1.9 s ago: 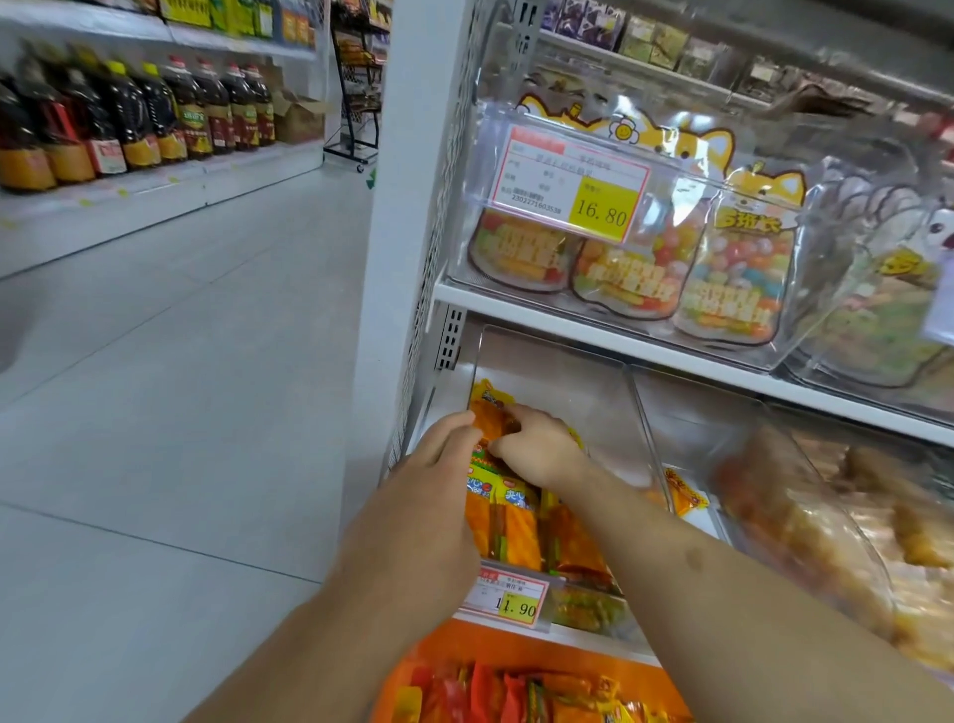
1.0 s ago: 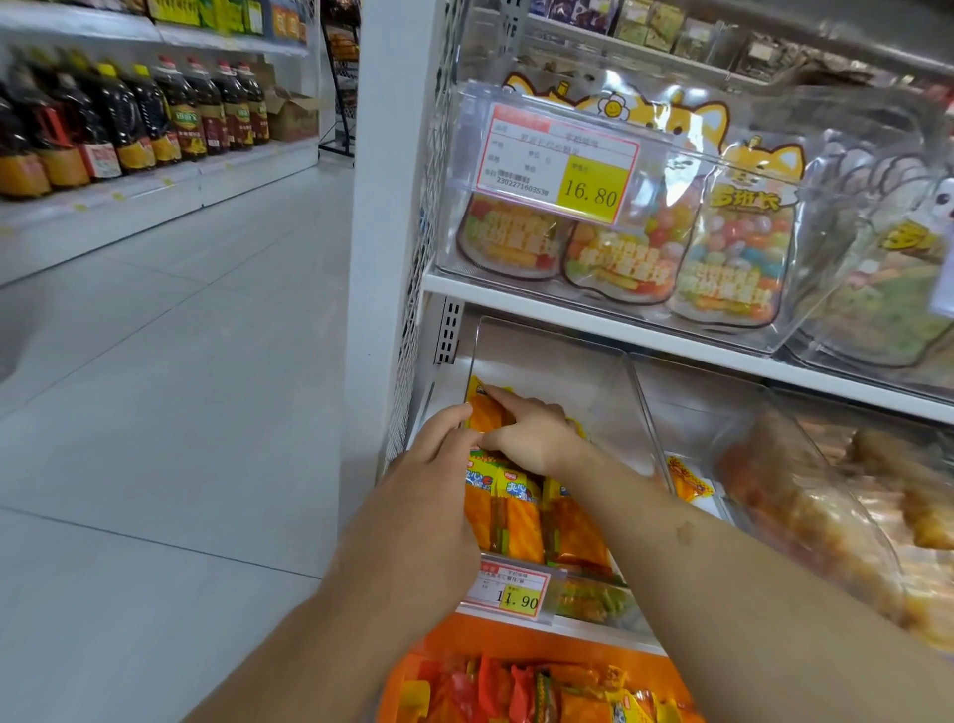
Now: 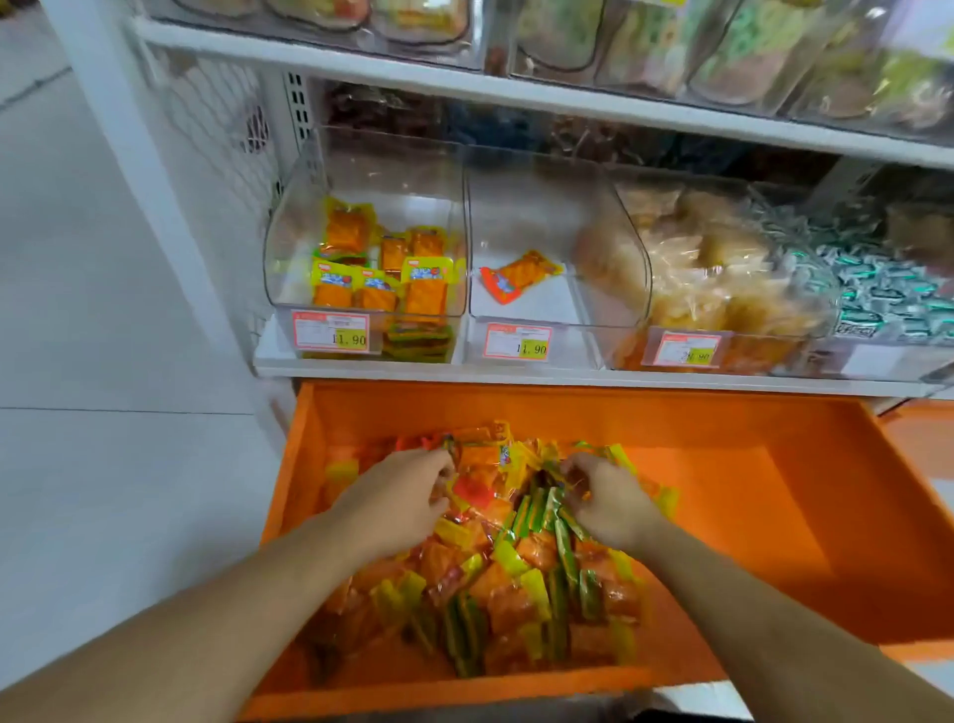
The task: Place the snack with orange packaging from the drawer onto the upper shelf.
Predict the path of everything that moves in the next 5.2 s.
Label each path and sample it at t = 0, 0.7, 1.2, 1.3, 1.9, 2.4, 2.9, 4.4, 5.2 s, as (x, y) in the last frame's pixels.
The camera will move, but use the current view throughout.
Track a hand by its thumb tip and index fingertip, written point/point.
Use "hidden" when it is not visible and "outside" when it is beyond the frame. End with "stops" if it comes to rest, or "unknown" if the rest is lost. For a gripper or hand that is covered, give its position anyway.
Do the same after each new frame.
orange snack packet with red top: hidden (451, 536) (468, 493) (486, 472) (528, 473) (494, 300) (492, 304) (641, 188) (569, 245)
orange snack packet with yellow-green ends: hidden (545, 521) (555, 488) (550, 473) (539, 459) (500, 380) (538, 347) (448, 329) (461, 280)
left hand: (451, 495)/(455, 475) (443, 553)/(439, 528) (448, 465)/(442, 468) (458, 443)/(453, 444) (490, 398)/(501, 403) (505, 354)/(493, 330) (451, 324)/(465, 336) (430, 337)/(464, 330) (494, 322)/(482, 291)
right hand: (568, 500)/(562, 489) (565, 515)/(554, 504) (565, 445)/(570, 446) (558, 422)/(570, 423) (562, 375)/(572, 387) (509, 370)/(530, 353) (548, 342)/(584, 356) (581, 320)/(575, 294) (539, 344)/(565, 308)

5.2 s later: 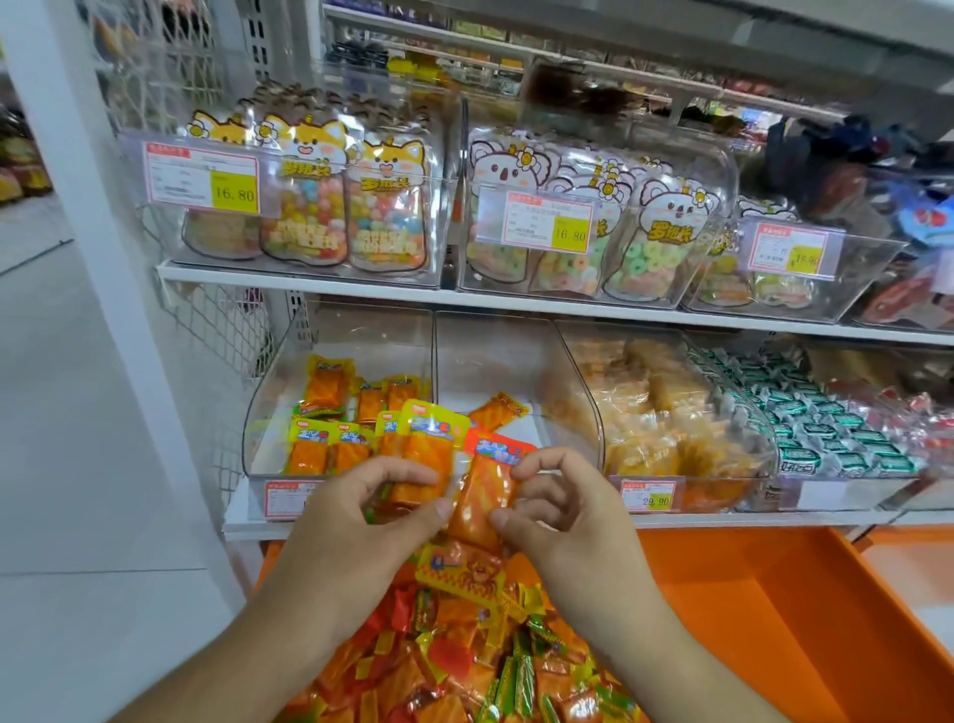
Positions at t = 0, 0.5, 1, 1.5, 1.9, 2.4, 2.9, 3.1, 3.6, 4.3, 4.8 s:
orange snack packet with red top: (483, 504) (447, 388) (443, 414) (443, 414) (443, 414) (443, 414) (452, 426) (454, 419) (458, 412) stops
orange snack packet with yellow-green ends: (420, 467) (396, 402) (399, 412) (398, 405) (394, 400) (400, 407) (400, 407) (400, 407) (398, 406) (397, 401) (374, 461)
orange snack packet with red top: (495, 413) (490, 419) (485, 426) (492, 461) (505, 420) (488, 416) (484, 399) (485, 398) (488, 413) (479, 406) (479, 406)
left hand: (451, 505)/(439, 476) (406, 436)/(415, 398) (403, 448)/(417, 409) (402, 440)/(417, 405) (398, 437)/(412, 400) (405, 444)/(419, 404) (406, 444)/(419, 404) (404, 444)/(419, 404) (400, 440)/(417, 403) (388, 437)/(411, 392) (362, 480)/(361, 440)
right hand: (496, 519)/(517, 484) (470, 414)/(466, 388) (504, 439)/(489, 419) (508, 472)/(500, 439) (503, 410)/(521, 394) (489, 446)/(479, 423) (464, 450)/(449, 406) (462, 436)/(447, 394) (495, 443)/(483, 404) (485, 392)/(470, 376) (390, 456)/(397, 398)

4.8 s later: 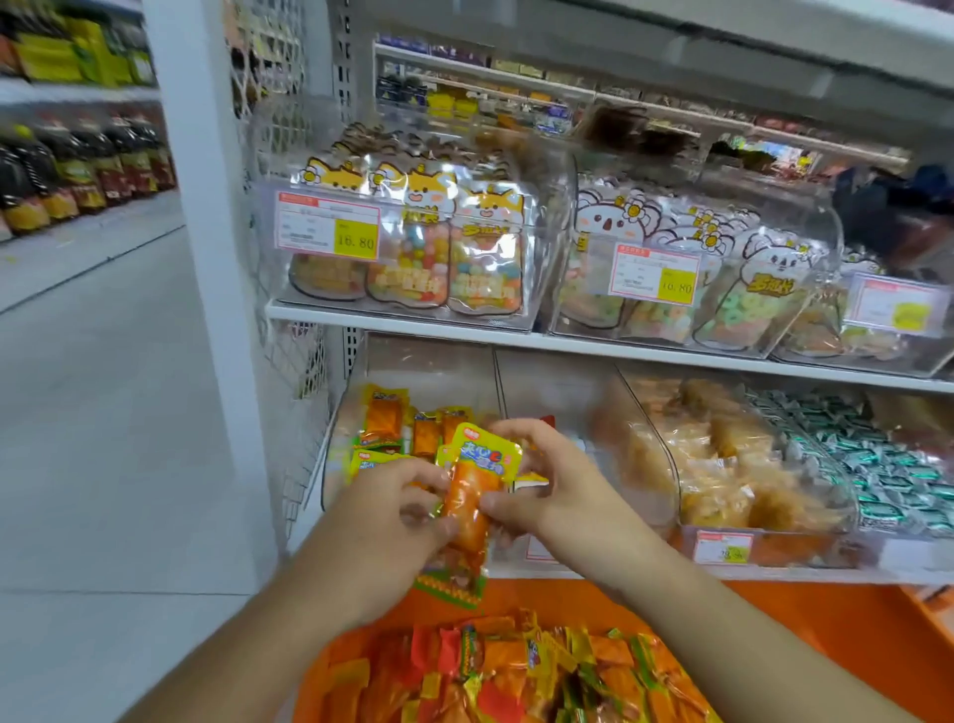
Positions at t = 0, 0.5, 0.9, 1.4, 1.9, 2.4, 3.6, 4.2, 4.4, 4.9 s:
orange snack packet with yellow-green ends: (468, 507) (422, 420) (419, 422) (416, 425) (410, 406) (416, 409) (414, 411) (419, 430) stops
left hand: (457, 527)/(456, 485) (355, 464)/(346, 381) (352, 493)/(337, 381) (364, 483)/(342, 395) (356, 481)/(344, 394) (361, 481)/(347, 398) (365, 475)/(351, 398) (472, 655)/(464, 589) outside/(463, 719) outside
right hand: (482, 502)/(488, 441) (422, 410)/(427, 360) (415, 416)/(425, 371) (409, 443)/(404, 410) (372, 438)/(370, 400) (396, 431)/(400, 405) (382, 431)/(377, 391) (535, 661)/(522, 590) outside/(580, 670) outside/(560, 706)

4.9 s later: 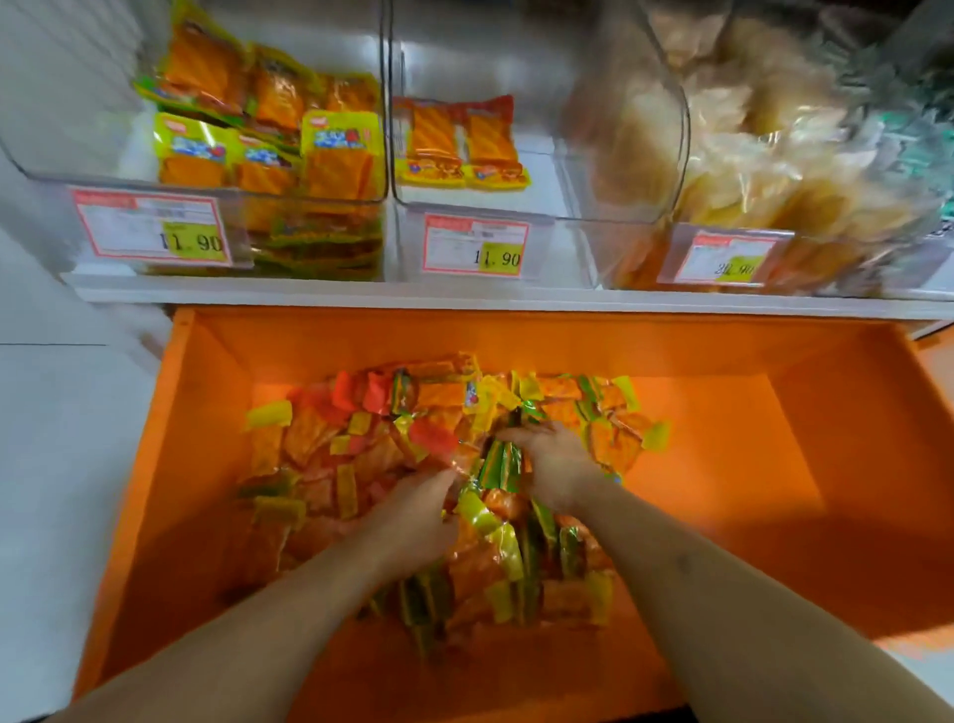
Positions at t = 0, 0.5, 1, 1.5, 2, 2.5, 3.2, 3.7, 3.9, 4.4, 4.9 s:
stack of orange snack packets with yellow-green ends: (504, 474) (528, 451) (535, 450) (430, 311) (381, 263) (337, 229) (314, 159) outside (318, 30) (343, 73) (342, 62)
left hand: (460, 513)/(464, 492) (430, 463)/(443, 454) (490, 474)/(527, 430) (412, 343)/(426, 261) (300, 217)/(373, 260) (337, 285)/(260, 115) (313, 233)/(233, 114) (302, 18)/outside (331, 49)/(284, 18) (328, 88)/(319, 72) (333, 56)/(310, 13)
right hand: (519, 481)/(496, 436) (501, 417)/(508, 403) (501, 304)/(554, 324) (452, 318)/(474, 288) (500, 290)/(412, 191) (414, 247)/(443, 163) (370, 185)/(381, 104) (360, 186)/(378, 27) (361, 169)/(360, 45) (359, 221)/(369, 65) (368, 211)/(374, 57)

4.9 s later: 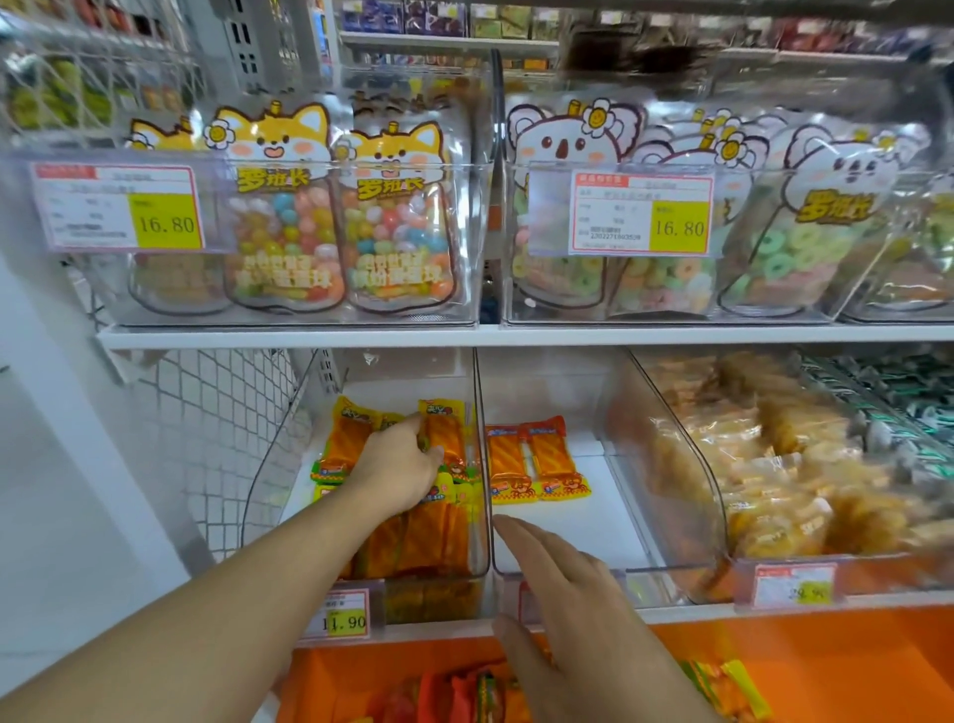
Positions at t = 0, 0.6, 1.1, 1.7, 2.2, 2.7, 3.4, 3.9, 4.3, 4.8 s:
orange snack packet with yellow-green ends: hidden hidden hidden hidden outside outside (452, 696) (473, 672) outside (551, 718)
left hand: (440, 440)/(424, 409) (517, 647)/(532, 600) outside outside outside outside (466, 677)/(446, 606) (488, 717)/(442, 633) outside outside
right hand: (483, 604)/(483, 492) (659, 675)/(638, 610) outside outside/(641, 677) outside outside (665, 616)/(651, 580) (600, 697)/(591, 651) (582, 694)/(593, 656) (620, 627)/(597, 617)

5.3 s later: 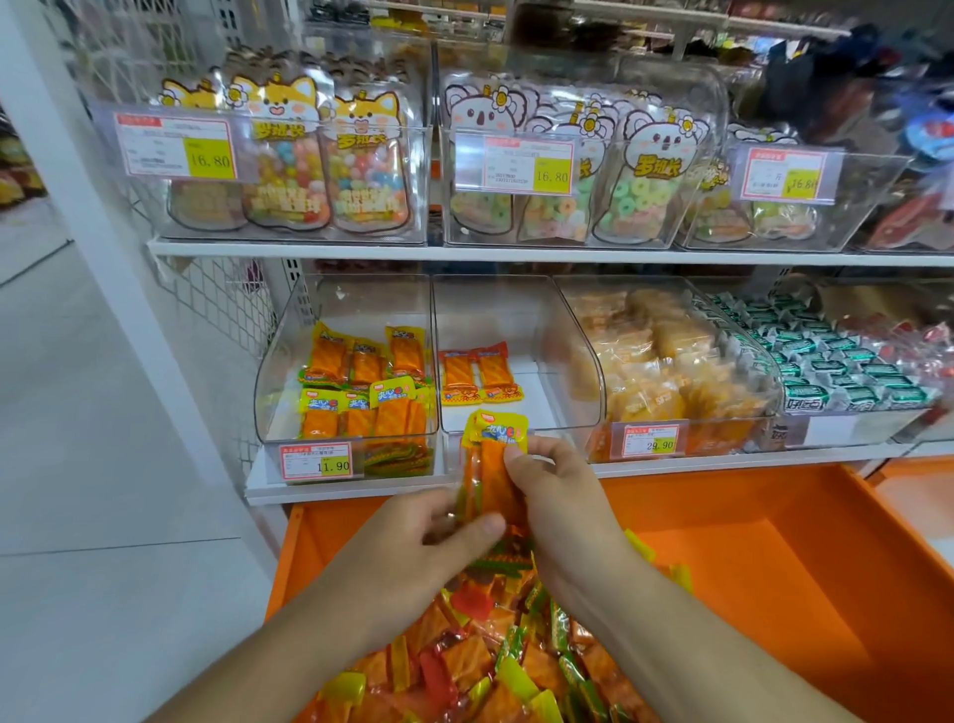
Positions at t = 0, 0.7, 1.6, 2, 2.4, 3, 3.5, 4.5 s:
orange snack packet with yellow-green ends: (471, 484) (340, 385) hidden hidden hidden hidden hidden hidden
orange snack packet with yellow-green ends: (502, 480) (376, 385) (324, 418) stops
left hand: (495, 511)/(506, 517) (357, 417)/(345, 400) (271, 399)/(277, 384) (271, 410)/(276, 371) (278, 405)/(277, 369) (278, 407)/(279, 375) (375, 488)/(371, 442) outside
right hand: (505, 448)/(508, 445) (390, 363)/(402, 334) (312, 402)/(328, 368) (305, 434)/(316, 384) (331, 382)/(345, 346) (347, 381)/(364, 341) (502, 524)/(503, 506) (590, 628)/(583, 624)

